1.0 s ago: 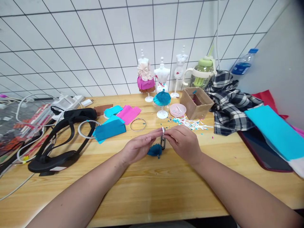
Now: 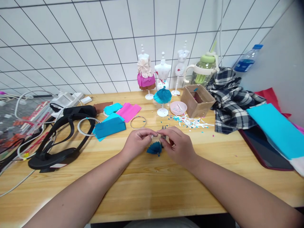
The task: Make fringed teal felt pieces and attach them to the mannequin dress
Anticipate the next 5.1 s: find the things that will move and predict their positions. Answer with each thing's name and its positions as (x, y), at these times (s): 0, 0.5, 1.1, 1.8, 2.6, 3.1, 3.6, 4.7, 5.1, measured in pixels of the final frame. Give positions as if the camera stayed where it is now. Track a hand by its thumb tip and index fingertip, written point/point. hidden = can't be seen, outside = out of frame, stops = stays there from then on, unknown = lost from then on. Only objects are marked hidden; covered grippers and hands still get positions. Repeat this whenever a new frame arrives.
small white tape strip: (155, 136) (157, 136) (158, 135) (157, 137) (158, 139) (158, 137) (156, 137) (172, 126) hidden
left hand: (153, 135)/(157, 137) (157, 136)/(157, 140) (157, 138)/(156, 141) (159, 139)/(160, 140) (158, 140)/(158, 141) (159, 139)/(157, 140) (155, 138)/(157, 139) stops
right hand: (163, 139)/(157, 134) (159, 143)/(155, 134) (163, 137)/(162, 133) (161, 139)/(158, 138) (160, 139)/(159, 139) (160, 139)/(156, 139) (160, 141)/(156, 139) (173, 123)/(177, 123) (181, 120)/(174, 117)

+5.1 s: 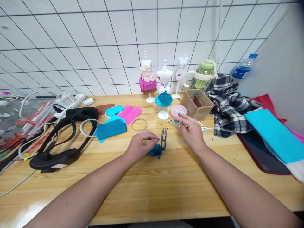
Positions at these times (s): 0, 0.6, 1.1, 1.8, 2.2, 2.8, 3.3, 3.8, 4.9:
teal fringed skirt piece: (156, 151) (156, 151) (156, 151) (154, 151) (159, 143) (158, 139) (157, 140) (156, 140) (158, 146)
left hand: (158, 140)/(159, 140) (158, 140)/(160, 140) (159, 143)/(161, 143) (135, 123)/(139, 123) (160, 156)/(160, 140) (155, 142)/(157, 143) (155, 145)/(157, 146) (153, 146)/(158, 149) (157, 150)/(161, 146)
right hand: (181, 123)/(174, 120) (164, 138)/(161, 136) (160, 141)/(161, 142) (165, 152)/(150, 137) (162, 147)/(165, 119) (161, 147)/(161, 134) (160, 150)/(160, 146) (160, 150)/(160, 148) (159, 149)/(158, 147)

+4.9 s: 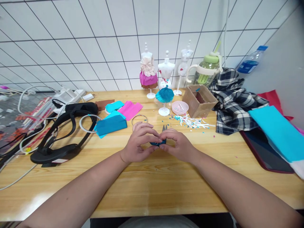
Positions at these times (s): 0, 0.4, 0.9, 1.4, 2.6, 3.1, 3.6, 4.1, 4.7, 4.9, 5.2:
teal fringed skirt piece: (158, 142) (160, 140) (162, 139) (163, 142) (156, 136) (157, 137) (158, 140) (161, 129) (184, 105) (186, 101) (183, 108)
left hand: (157, 147)/(161, 143) (157, 144)/(157, 142) (157, 140)/(157, 138) (161, 145)/(159, 147) (158, 139)/(157, 138) (156, 137)/(156, 137) (155, 136)/(155, 138) (156, 131)/(156, 129) (169, 107)/(163, 107) unknown
right hand: (159, 146)/(158, 144) (160, 144)/(158, 139) (163, 137)/(163, 136) (167, 127)/(160, 130) (162, 135)/(163, 134) (163, 134)/(164, 134) (160, 137)/(162, 137) (167, 128)/(167, 127) (190, 102)/(187, 105) (192, 98)/(190, 102) (189, 98)/(187, 104)

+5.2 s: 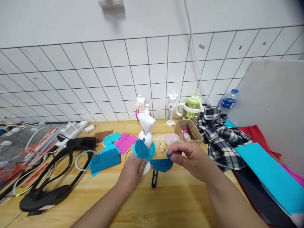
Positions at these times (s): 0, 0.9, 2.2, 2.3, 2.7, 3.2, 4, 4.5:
teal fringed skirt piece: (162, 165) (139, 156) (141, 159) (137, 150) (137, 150) (139, 150) (137, 152) (136, 154)
white mini mannequin with teal skirt: (152, 127) (139, 143) (142, 146) (133, 141) (135, 140) (136, 140) (130, 145) (126, 147)
right hand: (167, 155)/(167, 157) (146, 153)/(147, 153) (146, 154)/(146, 147) (148, 148)/(146, 143) (146, 150)/(147, 149) (146, 148)/(147, 139) (135, 162)/(132, 160) (141, 155)/(145, 158)

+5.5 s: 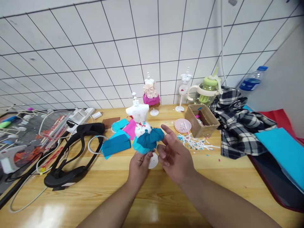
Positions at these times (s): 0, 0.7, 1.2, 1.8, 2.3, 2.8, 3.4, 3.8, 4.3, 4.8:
teal fringed skirt piece: (151, 138) (152, 140) (134, 138) (146, 144) (148, 143) (153, 144) (152, 140) (158, 143) (135, 132) (126, 128)
white mini mannequin with teal skirt: (143, 130) (145, 130) (133, 126) (145, 130) (149, 130) (151, 130) (151, 128) (161, 129) (138, 124) (132, 119)
left hand: (151, 153)/(154, 154) (152, 153)/(155, 155) (147, 151)/(151, 157) (149, 154)/(153, 159) (150, 154)/(153, 160) (151, 155)/(154, 160) (150, 152)/(151, 159) (152, 153)/(153, 157) (148, 150)/(151, 151) (145, 142)/(149, 147)
right hand: (164, 136)/(163, 127) (157, 142)/(162, 127) (160, 142)/(160, 134) (162, 133)/(157, 139) (159, 143)/(160, 141) (162, 139)/(161, 130) (166, 133)/(165, 133) (164, 137)/(165, 140) (163, 150)/(153, 142) (168, 137)/(162, 131)

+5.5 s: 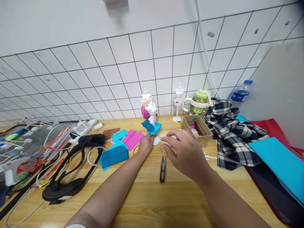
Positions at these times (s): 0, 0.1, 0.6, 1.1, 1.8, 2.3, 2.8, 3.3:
teal fringed skirt piece: (147, 127) (149, 126) (152, 124) (158, 124) (164, 128) (160, 129) (164, 131) (166, 132)
white mini mannequin with teal skirt: (151, 121) (153, 120) (152, 117) (156, 116) (162, 119) (155, 121) (159, 122) (161, 123)
right hand: (167, 145)/(162, 141) (167, 144)/(163, 140) (167, 144)/(163, 141) (168, 140)/(164, 123) (169, 139)/(165, 137) (170, 132)/(166, 134) (169, 133)/(175, 140) (177, 129)/(175, 137)

